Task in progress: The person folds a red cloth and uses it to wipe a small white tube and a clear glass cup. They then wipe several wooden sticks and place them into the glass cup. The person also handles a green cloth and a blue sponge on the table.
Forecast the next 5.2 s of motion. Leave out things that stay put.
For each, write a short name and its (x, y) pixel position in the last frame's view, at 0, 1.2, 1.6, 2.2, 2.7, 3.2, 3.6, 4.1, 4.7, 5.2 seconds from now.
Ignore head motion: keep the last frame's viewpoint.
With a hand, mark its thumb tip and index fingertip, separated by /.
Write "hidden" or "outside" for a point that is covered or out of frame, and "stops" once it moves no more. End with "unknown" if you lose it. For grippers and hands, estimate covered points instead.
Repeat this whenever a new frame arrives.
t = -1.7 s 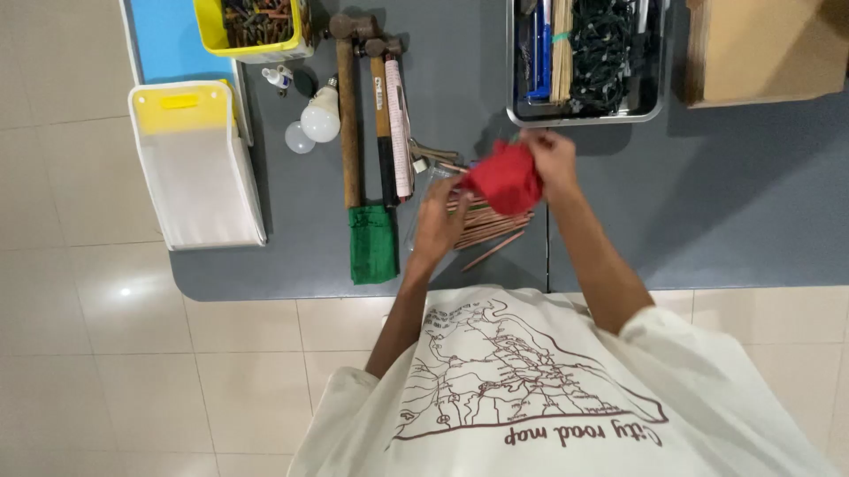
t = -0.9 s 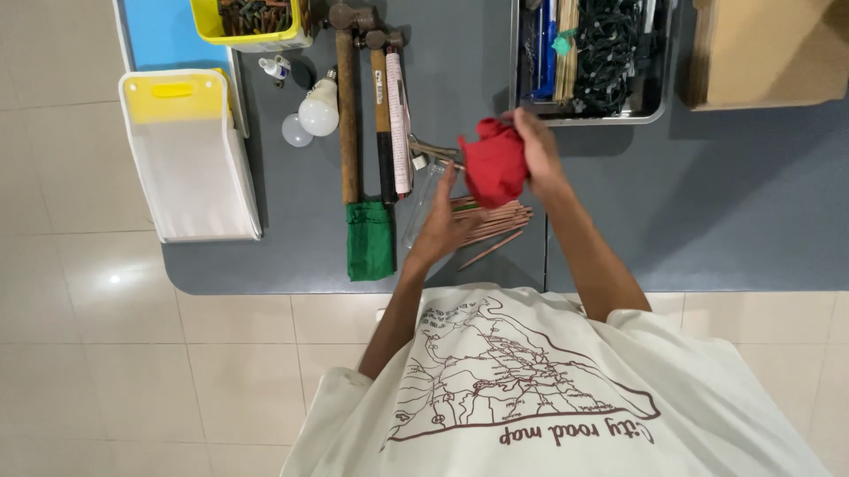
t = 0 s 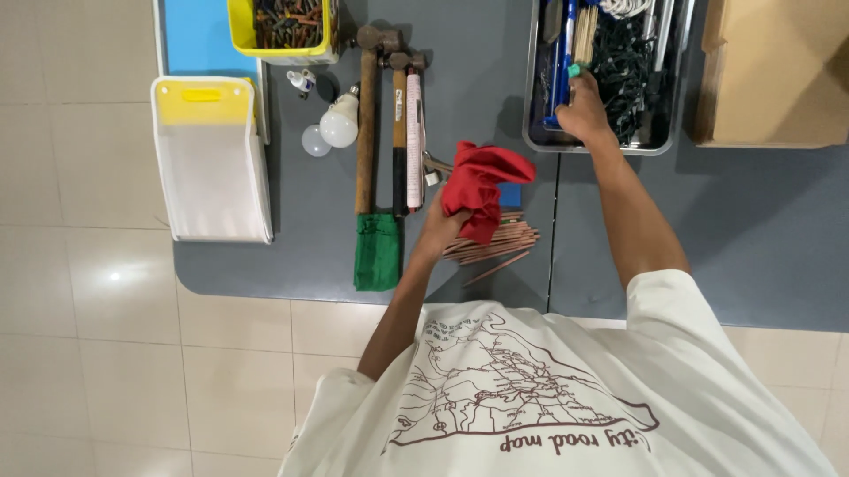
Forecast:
red cloth: (478, 188) (470, 233) (459, 249) (489, 184) (507, 165) (506, 208) (478, 206) (516, 260) (483, 288) (495, 273)
small teal object: (574, 72) (557, 58) (557, 58) (581, 44) (542, 89) (535, 113) stops
left hand: (470, 209)/(461, 184) (473, 253)/(463, 214) (438, 247)/(437, 227) (470, 196)/(463, 177) (493, 172)/(486, 158) (471, 205)/(483, 195) (371, 199)/(374, 199) (306, 200)/(311, 185) (468, 235)/(461, 213) (388, 252)/(375, 240)
right hand: (562, 104)/(567, 77) (480, 232)/(479, 195) (520, 143)/(520, 124) (586, 71)/(578, 45) (563, 108)/(548, 77) (523, 199)/(522, 187) (594, 224)/(609, 219) (697, 237)/(703, 238) (537, 298)/(543, 251) (720, 248)/(706, 265)

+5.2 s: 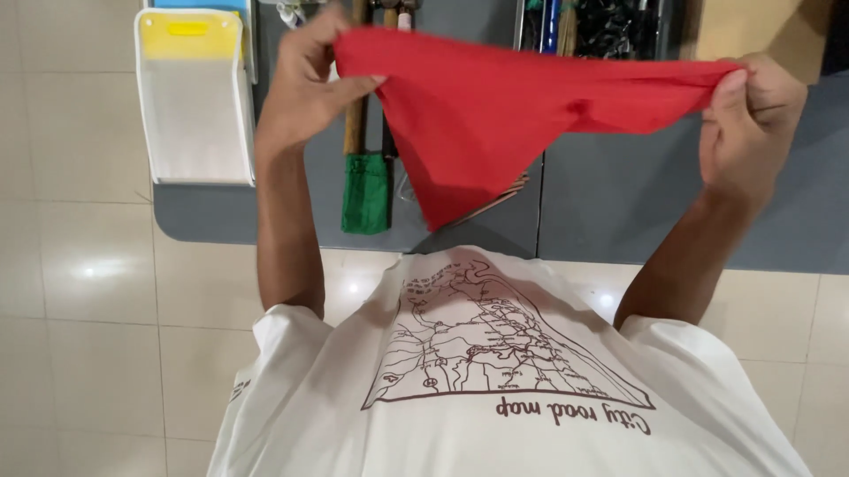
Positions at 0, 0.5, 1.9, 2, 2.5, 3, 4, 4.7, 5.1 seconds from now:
red cloth: (497, 117) (453, 58) (470, 105) (498, 103) (513, 92) (458, 149) (430, 80) (454, 82) (463, 104)
left hand: (391, 75)/(378, 57) outside/(144, 8) unknown
right hand: (722, 83)/(706, 114) (709, 47)/(708, 17) (587, 115)/(572, 101) (613, 97)/(595, 71) (614, 60)/(607, 56) (487, 112)/(499, 69) (542, 90)/(552, 81) (580, 89)/(600, 86) (616, 82)/(611, 92)

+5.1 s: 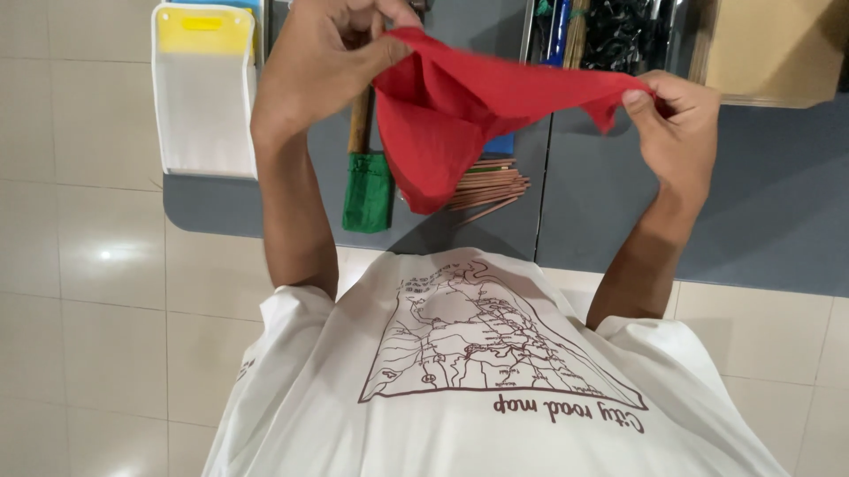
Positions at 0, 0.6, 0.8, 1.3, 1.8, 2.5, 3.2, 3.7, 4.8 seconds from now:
red cloth: (467, 103) (495, 103) (521, 98) (456, 115) (410, 98) (436, 89) (507, 100) (525, 142) (622, 130)
left hand: (401, 49)/(410, 39) outside/(400, 25) (442, 26)/(438, 36) (422, 9)/(423, 33) (351, 5)/(346, 52) outside/(229, 37) (304, 22)/(309, 27) (392, 96)/(396, 86) (518, 199)/(515, 189)
right hand: (624, 88)/(619, 98) (630, 127)/(633, 124) (694, 64)/(693, 69) (531, 137)/(539, 129) (481, 126)/(473, 96) (561, 121)/(572, 120) (674, 76)/(686, 68) (696, 116)/(727, 121) (712, 211)/(721, 204)

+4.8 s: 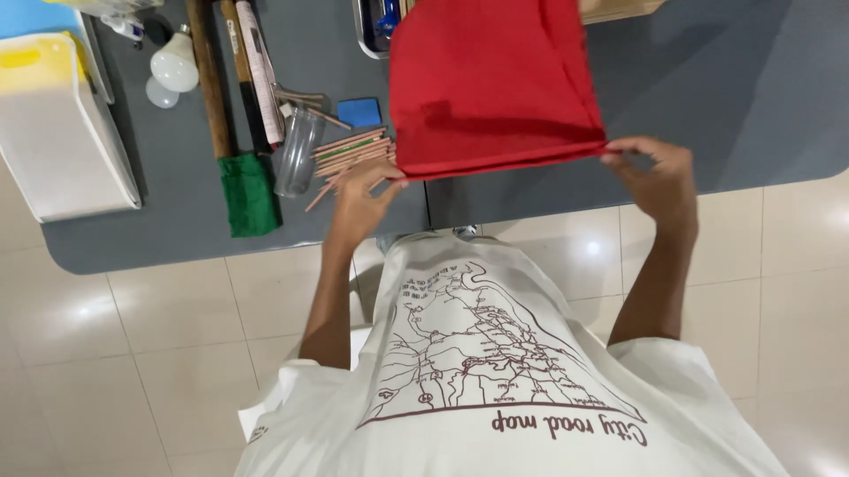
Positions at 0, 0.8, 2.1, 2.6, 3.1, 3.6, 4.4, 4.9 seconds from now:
red cloth: (491, 86) (509, 186) (504, 148) (494, 141) (499, 143) (493, 123) (486, 151) (473, 125)
left hand: (403, 182)/(397, 172) (422, 170)/(414, 153) (418, 141)/(415, 144) (429, 155)/(403, 141) (439, 156)/(433, 152) (476, 142)/(469, 122) (466, 91)/(458, 80) (442, 68)/(437, 61)
right hand: (603, 153)/(610, 144) (615, 150)/(615, 140) (579, 136)/(579, 136) (536, 141)/(560, 113) (505, 163)/(531, 129) (501, 142)/(505, 102) (543, 83)/(529, 73) (516, 69)/(516, 55)

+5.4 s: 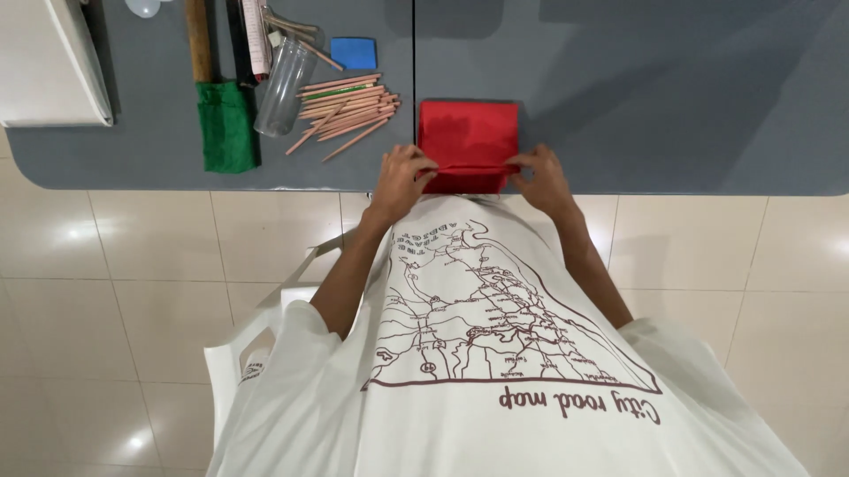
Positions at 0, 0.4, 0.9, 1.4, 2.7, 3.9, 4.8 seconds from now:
left hand: (433, 175)/(434, 166) (424, 197)/(426, 186) (449, 141)/(423, 123) (449, 130)/(445, 124) (431, 165)/(434, 152) (441, 120)/(440, 111) (412, 114)/(411, 108)
right hand: (511, 175)/(507, 161) (509, 201)/(496, 187) (508, 143)/(527, 130) (511, 136)/(509, 124) (513, 167)/(519, 150) (516, 152)/(522, 138) (523, 165)/(520, 157)

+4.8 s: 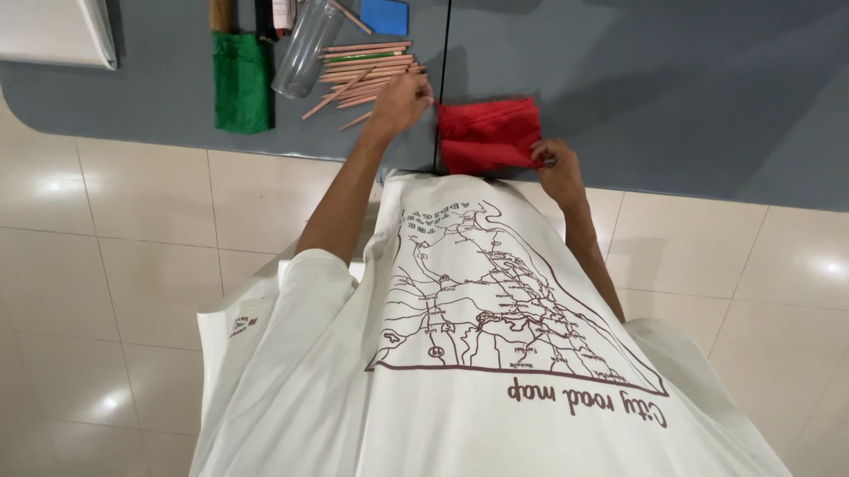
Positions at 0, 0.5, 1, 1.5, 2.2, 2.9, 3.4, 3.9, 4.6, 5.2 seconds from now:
red cloth: (488, 135) (494, 134) (499, 132) (498, 132) (500, 121) (505, 140) (468, 105) (451, 115) (464, 119) (456, 119)
folded green cloth: (241, 83) (241, 83) (241, 83) (241, 83) (241, 83) (241, 83) (241, 83) (241, 83) (254, 95) (255, 122)
left hand: (428, 101)/(428, 95) (431, 110)/(428, 104) (467, 114)/(465, 111) (471, 163)/(462, 141) (475, 111)/(466, 83) (513, 145)/(506, 133) (471, 86)/(466, 75) (387, 78)/(374, 60) (308, 89)/(282, 72) (297, 133)/(287, 122)
right hand: (535, 164)/(533, 156) (538, 160)/(538, 151) (541, 159)/(540, 151) (540, 151)/(540, 140) (529, 116)/(549, 100) (526, 123)/(528, 111) (505, 84)/(475, 72) (464, 106)/(470, 91) (470, 115)/(481, 103) (467, 114)/(472, 61)

